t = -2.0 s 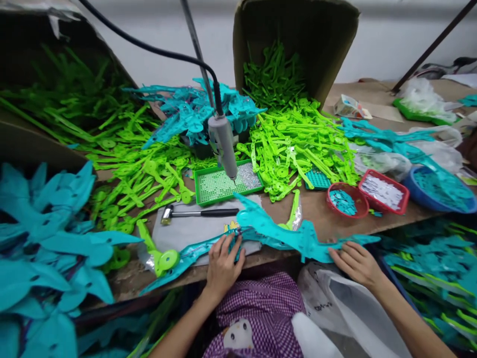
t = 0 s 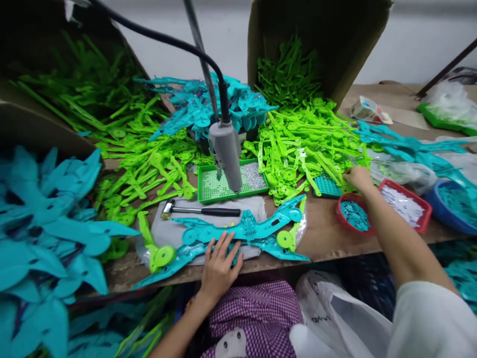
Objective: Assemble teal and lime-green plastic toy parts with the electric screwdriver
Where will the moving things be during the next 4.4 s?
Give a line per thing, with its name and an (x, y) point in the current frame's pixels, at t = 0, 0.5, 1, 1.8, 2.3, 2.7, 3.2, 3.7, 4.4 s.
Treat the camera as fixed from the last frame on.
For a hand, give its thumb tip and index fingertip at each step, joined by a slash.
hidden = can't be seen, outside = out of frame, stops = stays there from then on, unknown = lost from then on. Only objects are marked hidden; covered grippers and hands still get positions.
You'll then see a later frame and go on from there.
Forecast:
teal plastic toy cover shell: (247, 228) (247, 228) (247, 228) (237, 232) (241, 232) (247, 227) (234, 230) (249, 225) (249, 225)
right hand: (346, 175)/(346, 175) (257, 205)/(257, 208) (253, 201)/(250, 201) (196, 223)/(198, 220) (192, 224)/(194, 224) (193, 226)/(196, 225) (201, 224)/(201, 214) (355, 179)/(354, 182) (351, 173)/(348, 173)

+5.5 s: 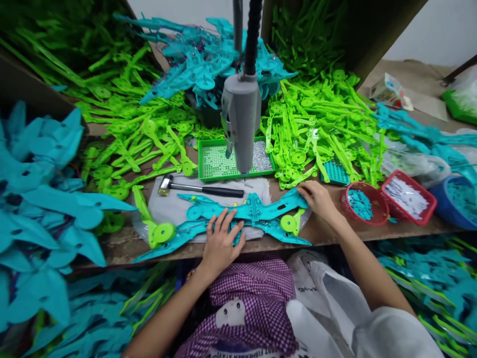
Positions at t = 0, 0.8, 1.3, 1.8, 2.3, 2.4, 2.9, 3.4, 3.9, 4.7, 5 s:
teal plastic toy cover shell: (253, 209) (254, 212) (254, 210) (253, 206) (246, 215) (244, 216) (234, 219) (233, 218) (234, 220) (235, 222) (233, 225)
teal toy base with lime-green arms: (242, 226) (242, 230) (242, 227) (241, 225) (237, 224) (237, 226) (233, 230) stops
left hand: (243, 233)/(244, 225) (243, 235)/(244, 226) (242, 235)/(244, 225) (242, 236)/(244, 223) (243, 240)/(244, 225) (243, 241)/(244, 227) (245, 243)/(242, 236) (244, 243)/(244, 226) (244, 242)/(243, 229) (244, 245)/(242, 234) (243, 245)/(240, 237)
right hand: (299, 191)/(297, 190) (299, 196)/(296, 190) (315, 203)/(311, 197) (271, 216)/(261, 207) (269, 214)/(260, 200) (260, 211)/(253, 200) (239, 212)/(240, 209) (239, 213)/(240, 211) (240, 214)/(248, 214) (291, 243)/(282, 220) (292, 243)/(287, 226)

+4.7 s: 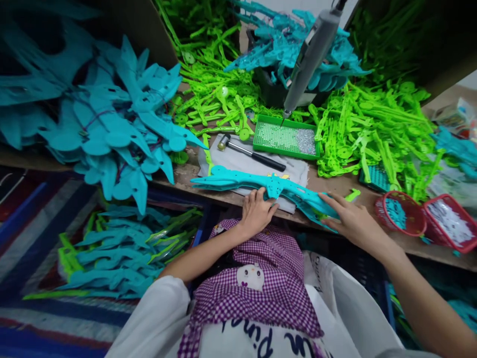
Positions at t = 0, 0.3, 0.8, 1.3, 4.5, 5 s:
left hand: (277, 207)/(275, 200) (278, 206)/(272, 202) (278, 206)/(266, 207) (273, 212)/(268, 205) (268, 189)/(270, 179) (267, 190)/(271, 180)
right hand: (324, 216)/(319, 195) (323, 217)/(322, 202) (320, 225)/(320, 207) (294, 207)/(290, 193) unknown

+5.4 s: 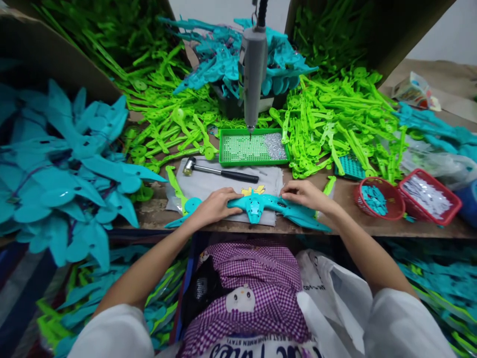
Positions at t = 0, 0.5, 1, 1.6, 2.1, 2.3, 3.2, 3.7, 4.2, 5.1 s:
grey electric screwdriver: (253, 76) (253, 76) (253, 76) (253, 76) (256, 95) (261, 99) (272, 86) (245, 149) (243, 150) (234, 108)
right hand: (282, 199)/(280, 200) (277, 201)/(277, 204) (278, 203)/(276, 199) (270, 149)/(274, 129) (250, 108)/(252, 115) (256, 107)/(257, 116) (276, 110)/(266, 120) (245, 167)/(241, 168) (247, 165)/(244, 166) (238, 119)/(240, 126)

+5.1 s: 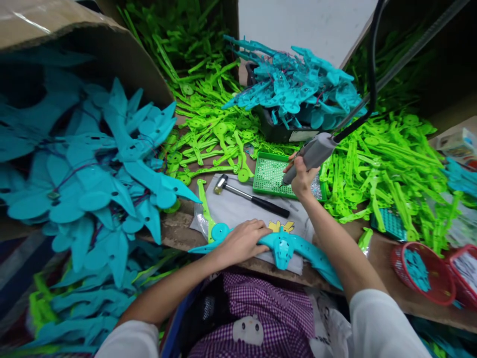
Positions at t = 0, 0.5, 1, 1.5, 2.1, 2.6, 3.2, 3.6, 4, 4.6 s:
grey electric screwdriver: (310, 157) (315, 153) (319, 152) (397, 250) (359, 259) (341, 198) (327, 153) (325, 153) (402, 179) (378, 234)
right hand: (296, 156)/(291, 160) (302, 151)/(296, 155) (305, 151)/(298, 154) (388, 271)/(334, 240) (338, 279)/(311, 253) unknown

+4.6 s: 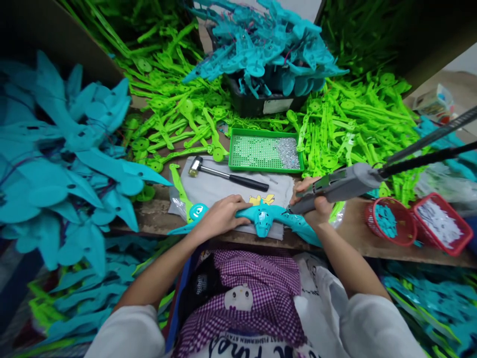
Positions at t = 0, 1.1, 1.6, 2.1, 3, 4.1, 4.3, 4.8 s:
grey electric screwdriver: (337, 188) (292, 117) (301, 113) (352, 190) hidden (276, 118) (283, 112) (278, 114)
right hand: (318, 201)/(300, 191) (277, 118)/(272, 126) (286, 113)/(279, 121) (330, 207)/(302, 192) unknown

